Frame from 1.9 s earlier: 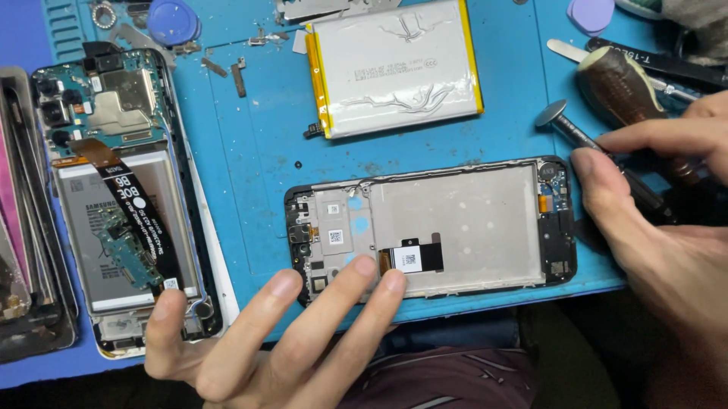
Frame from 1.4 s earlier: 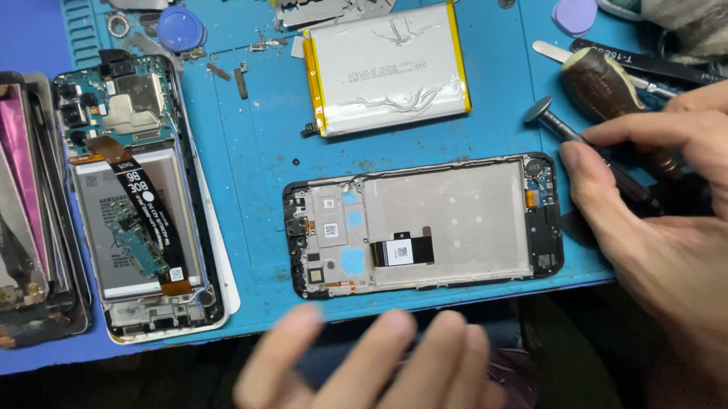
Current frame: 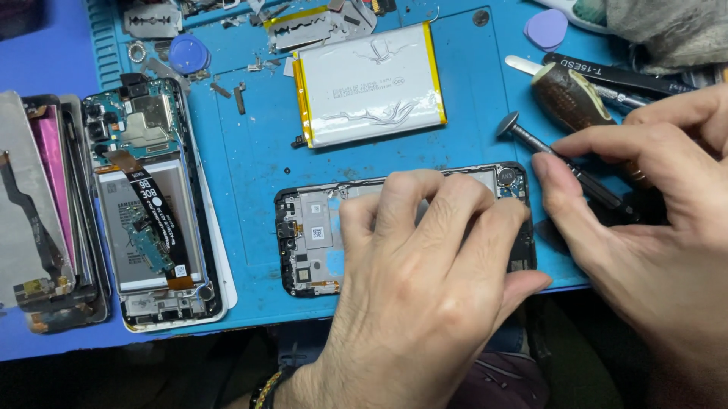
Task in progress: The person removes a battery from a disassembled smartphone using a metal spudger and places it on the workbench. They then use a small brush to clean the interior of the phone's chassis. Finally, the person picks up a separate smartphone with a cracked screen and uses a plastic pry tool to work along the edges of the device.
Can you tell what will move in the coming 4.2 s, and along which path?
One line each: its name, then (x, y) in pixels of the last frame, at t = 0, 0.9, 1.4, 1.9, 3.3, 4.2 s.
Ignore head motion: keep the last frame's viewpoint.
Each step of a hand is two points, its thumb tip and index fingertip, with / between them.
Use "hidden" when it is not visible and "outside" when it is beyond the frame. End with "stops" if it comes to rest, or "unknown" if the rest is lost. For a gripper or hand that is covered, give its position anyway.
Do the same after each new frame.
small black speaker module: (523, 252) (523, 252) (523, 252) (524, 250) (470, 321) (484, 305)
left hand: (542, 277)/(524, 211) (507, 306)/(513, 285) (506, 287)/(509, 271) (530, 275)/(510, 207) (430, 346)/(438, 373) (425, 343)/(426, 366)
right hand: (546, 170)/(578, 152) (549, 162)/(569, 148) (546, 162)/(565, 154) (543, 163)/(571, 152) (542, 164)/(563, 158) (555, 167)/(563, 163)

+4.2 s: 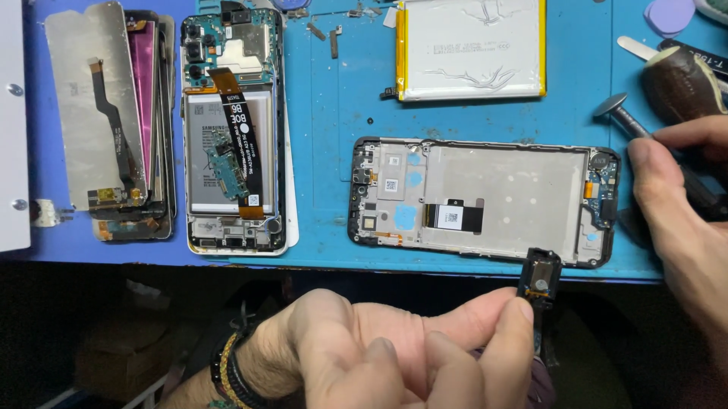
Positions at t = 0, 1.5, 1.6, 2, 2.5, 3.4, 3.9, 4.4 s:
slim gray precision screwdriver: (654, 145) (654, 145) (654, 145) (654, 145) (654, 145) (654, 145) (724, 119) (698, 129)
left hand: (478, 301)/(486, 317) outside outside outside unknown
right hand: (644, 150)/(653, 148) (642, 111)/(681, 84) (643, 111)/(680, 86) (644, 116)/(677, 98) (651, 108)/(683, 93) (697, 113)/(722, 90) (699, 119)/(719, 99) (703, 138)/outside

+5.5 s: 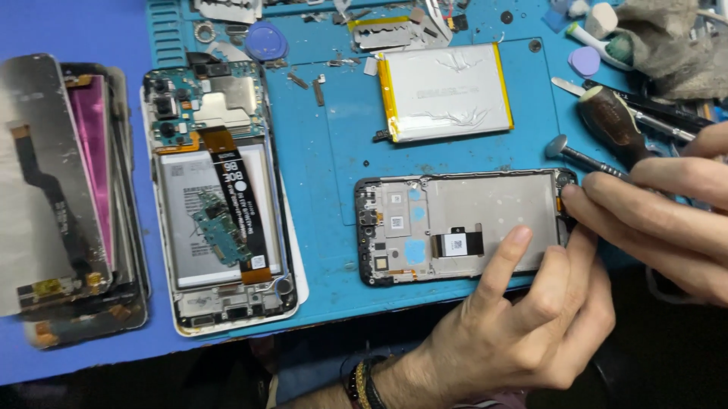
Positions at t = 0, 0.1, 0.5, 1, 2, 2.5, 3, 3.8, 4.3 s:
left hand: (586, 271)/(597, 256) (587, 276)/(595, 260) (585, 276)/(596, 260) (580, 272)/(590, 254) (580, 263)/(589, 249) (583, 269)/(590, 248) (599, 267)/(616, 251) (596, 210)/(586, 180) (558, 210)/(565, 183)
right hand: (651, 188)/(571, 200) (648, 188)/(572, 195) (631, 204)/(575, 201) (625, 210)/(576, 201) (616, 224)/(576, 205) (621, 224)/(571, 212) (652, 189)/(639, 174) (594, 262)/(578, 232) (575, 292)/(568, 253)

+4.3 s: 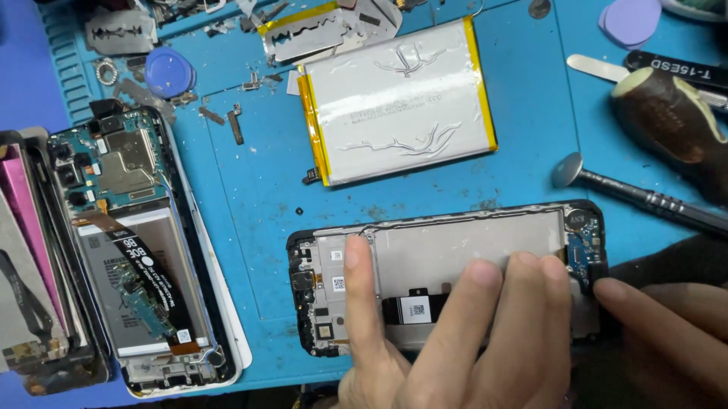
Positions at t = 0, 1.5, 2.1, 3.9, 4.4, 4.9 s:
green and white toothbrush: (694, 9) (694, 9) (694, 9) hidden hidden (718, 170)
black tweezers: (688, 72) outside outside outside stops
metal spudger: (711, 100) outside outside outside stops
left hand: (555, 294)/(563, 264) (691, 378)/(633, 286) (678, 371)/(639, 296) (575, 304)/(594, 315) (576, 307)/(595, 318) (622, 372)/(588, 291)
right hand: (615, 342)/(605, 296) outside outside outside unknown

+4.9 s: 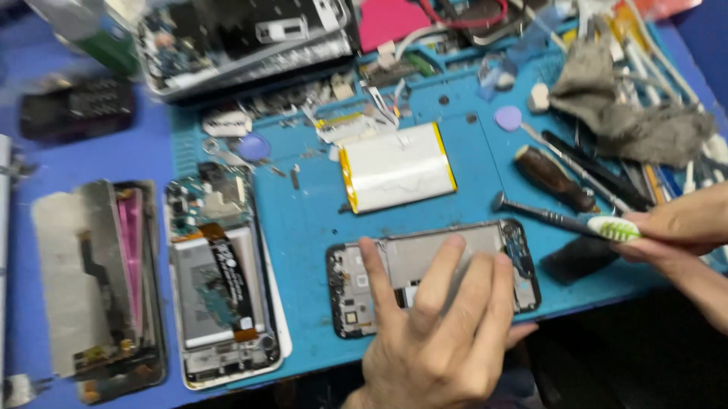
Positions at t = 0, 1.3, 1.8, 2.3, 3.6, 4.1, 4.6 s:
green and white toothbrush: (631, 233) (620, 336) (648, 325) (595, 315) hidden (578, 178) hidden
left hand: (534, 308)/(507, 263) (523, 284)/(521, 272) (547, 303)/(522, 275) (551, 306)/(530, 277) (555, 316)/(526, 283) (543, 383)/(516, 379) outside
right hand: (650, 261)/(620, 243) (665, 341)/(629, 329) (683, 340)/(659, 333) (599, 310)/(595, 299) unknown

